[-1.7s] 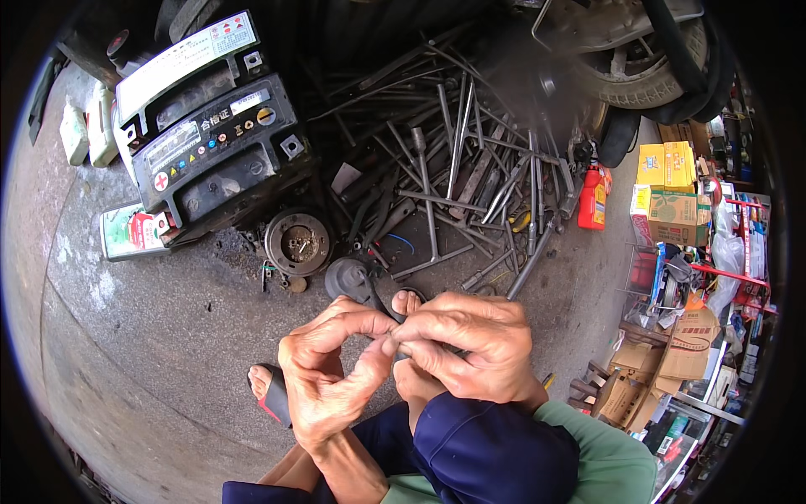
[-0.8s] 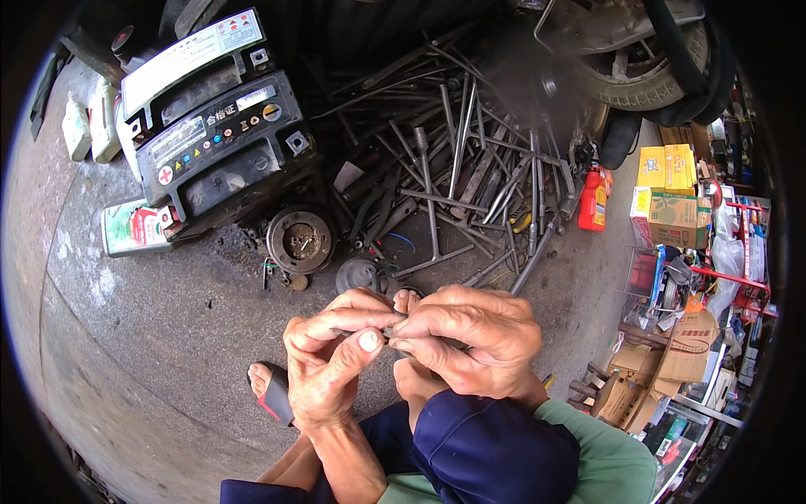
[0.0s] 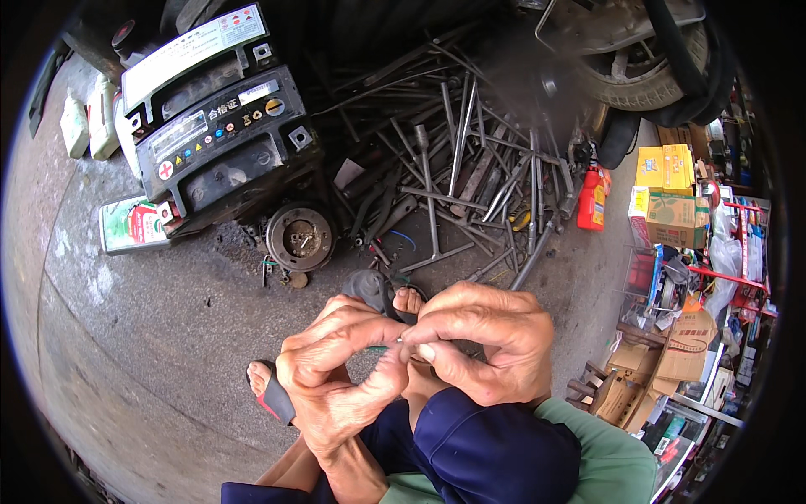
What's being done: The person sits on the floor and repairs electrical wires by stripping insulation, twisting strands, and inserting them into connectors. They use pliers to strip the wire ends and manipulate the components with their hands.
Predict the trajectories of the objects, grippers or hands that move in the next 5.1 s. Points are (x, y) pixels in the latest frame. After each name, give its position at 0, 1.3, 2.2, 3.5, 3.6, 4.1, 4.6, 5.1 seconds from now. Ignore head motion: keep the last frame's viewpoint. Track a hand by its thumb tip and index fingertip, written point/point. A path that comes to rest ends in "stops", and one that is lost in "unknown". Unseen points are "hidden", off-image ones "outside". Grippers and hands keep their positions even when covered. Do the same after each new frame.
multicolored wire harness with connectors and round grey socket: (395, 343) (387, 304) (299, 215) (285, 195) (286, 193) (282, 190) (286, 189) (318, 286)
left hand: (408, 352)/(401, 329) (406, 321)/(387, 292) (222, 249)/(251, 204) (209, 223)/(236, 196) (204, 221)/(232, 193) (197, 208)/(228, 186) (203, 208)/(233, 187) (269, 250)/(310, 263)
right hand: (426, 341)/(410, 331) (405, 297)/(401, 278) (327, 142)/(359, 137) (324, 128)/(346, 125) (326, 127)/(349, 126) (328, 126)/(348, 128) (330, 129)/(349, 132) (321, 213)/(365, 207)

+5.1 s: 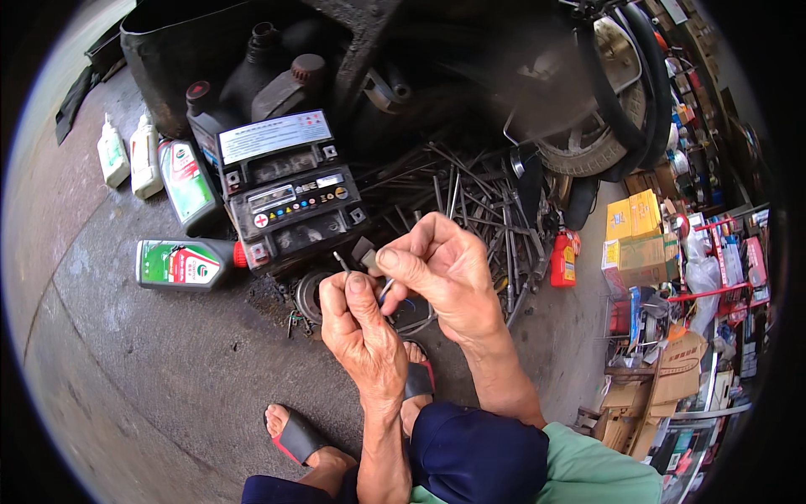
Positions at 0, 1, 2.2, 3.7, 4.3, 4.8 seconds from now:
multicolored wire harness with connectors and round grey socket: (382, 297) (397, 283) (368, 262) (373, 293) (384, 317) (380, 306)
left hand: (355, 275)/(372, 288) (405, 296)/(395, 290) (359, 263)/(362, 257) (358, 271)/(362, 259) (373, 293)/(376, 284) (343, 289)/(356, 269)
right hand: (389, 254)/(410, 253) (414, 285)/(415, 272) (368, 226)/(366, 216) (378, 280)/(379, 266) (391, 300)/(395, 295) (400, 278)/(391, 278)

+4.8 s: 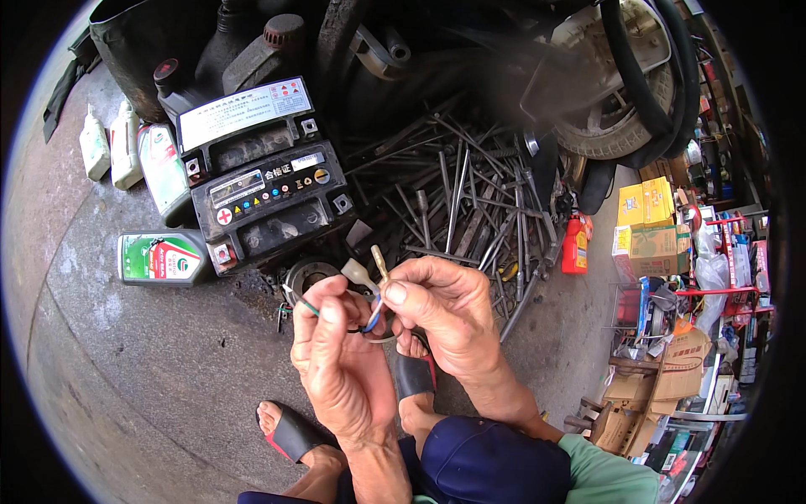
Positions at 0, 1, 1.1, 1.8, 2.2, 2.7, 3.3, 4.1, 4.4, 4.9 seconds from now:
multicolored wire harness with connectors and round grey socket: (366, 324) (370, 316) (359, 318) (362, 309) (348, 287) (339, 276) (334, 267) (342, 273) (330, 271) (325, 270)
left hand: (318, 305)/(336, 277) (387, 316)/(381, 302) (386, 319)/(377, 299) (383, 302)/(377, 290) (354, 273)/(357, 266) (352, 259)/(353, 252) (348, 245)/(348, 243) (306, 259)/(306, 240) (293, 262)/(276, 254) (259, 271)/(269, 252)
right hand: (393, 286)/(381, 286) (396, 321)/(390, 271) (381, 317)/(378, 287) (380, 287)/(376, 277) (367, 274)/(361, 249) (366, 262)/(357, 238) (358, 251)/(348, 223) (355, 234)/(349, 208) (350, 224)/(349, 207) (350, 222)/(351, 206)

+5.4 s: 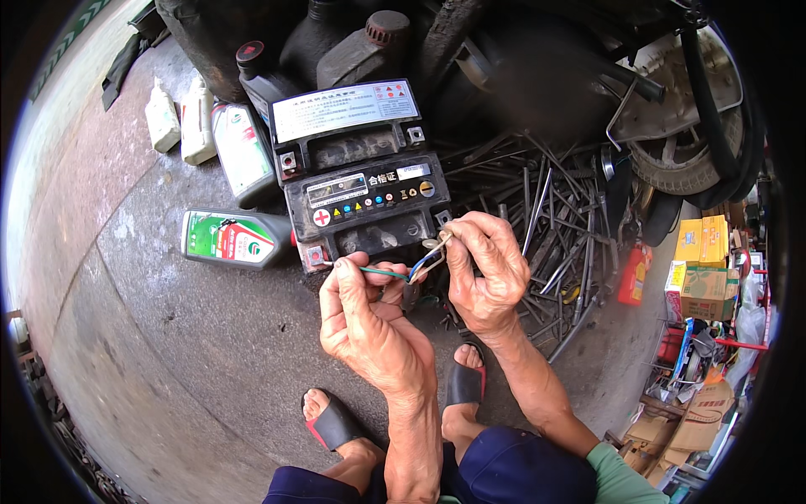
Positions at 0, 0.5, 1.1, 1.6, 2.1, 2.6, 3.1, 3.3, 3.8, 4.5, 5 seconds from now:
multicolored wire harness with connectors and round grey socket: (411, 275) (405, 271) (409, 272) (412, 274) (480, 310) (511, 320) (457, 315) (471, 317) (469, 324) (462, 337) (468, 331)
left hand: (335, 267)/(359, 260) (330, 263)/(356, 261) (335, 259)/(359, 259) (334, 261)/(363, 260) (422, 295)/(440, 298) (521, 336)/(471, 294) (455, 325)/(446, 294) (460, 320)/(466, 307) (476, 318)/(471, 305) (467, 342)/(463, 325) (472, 341)/(469, 331)
right hand: (452, 235)/(453, 221) (451, 233)/(453, 223) (454, 234)/(455, 224) (451, 232)/(456, 222) (457, 271)/(480, 245) (484, 301)/(497, 269) (479, 304)/(475, 288) (492, 286)/(475, 267) (500, 301)/(513, 248) (476, 348)/(480, 323) (481, 334)/(510, 306)

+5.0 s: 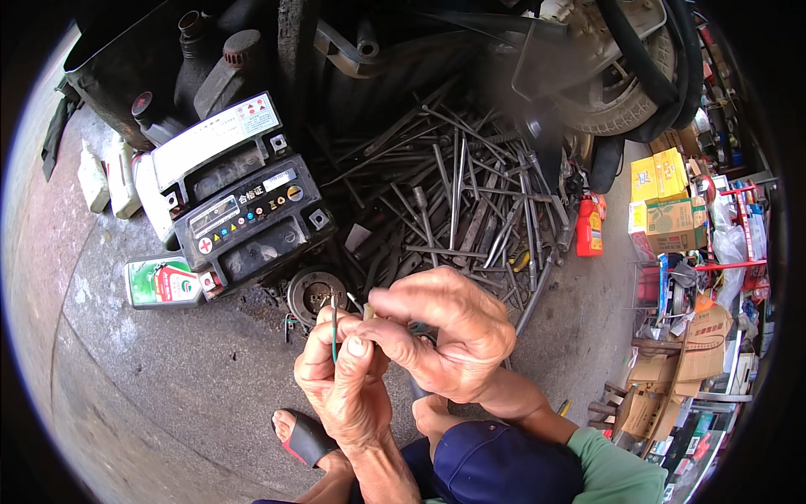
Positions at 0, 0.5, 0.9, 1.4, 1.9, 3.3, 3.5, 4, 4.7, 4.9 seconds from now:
multicolored wire harness with connectors and round grey socket: (349, 329) (329, 311) (321, 274) (317, 274) (314, 281) (313, 291) (313, 292) (318, 295) (338, 278) (345, 261)
left hand: (358, 339)/(361, 328) (336, 289)/(338, 297) (322, 260)/(331, 262) (321, 258)/(330, 257) (317, 257)/(322, 257) (315, 250)/(330, 257) (315, 249)/(330, 258) (316, 250)/(331, 263) (345, 263)/(328, 249) (363, 269)/(348, 246)
right hand: (363, 330)/(378, 296) (346, 275)/(342, 257) (342, 228)/(337, 214) (336, 230)/(328, 215) (335, 230)/(327, 214) (336, 240)/(328, 219) (336, 237)/(329, 215) (335, 264)/(329, 237) (338, 256)/(331, 229) (340, 252)/(339, 221)

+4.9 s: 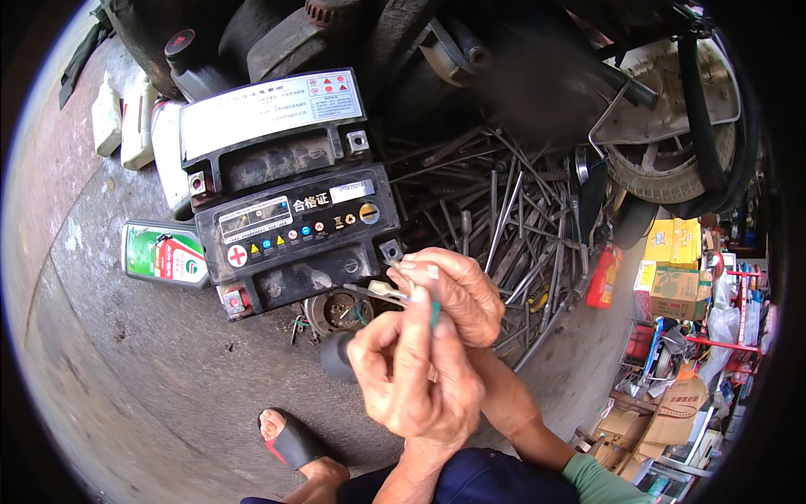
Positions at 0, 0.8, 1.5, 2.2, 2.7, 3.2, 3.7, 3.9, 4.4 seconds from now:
multicolored wire harness with connectors and round grey socket: (409, 306) (404, 308) (392, 318) (399, 310) (399, 307) (363, 323) (348, 315) stops
left hand: (430, 321)/(419, 293) (435, 326)/(419, 302) (369, 340)/(358, 321) (402, 323)/(381, 313) (392, 324)/(370, 313) (295, 330)/(315, 319) (275, 314)/(303, 308) stops
right hand: (399, 290)/(411, 259) (389, 297)/(402, 264) (395, 281)/(401, 260) (402, 299)/(405, 269) (407, 284)/(406, 266) (406, 275)/(402, 260) stops

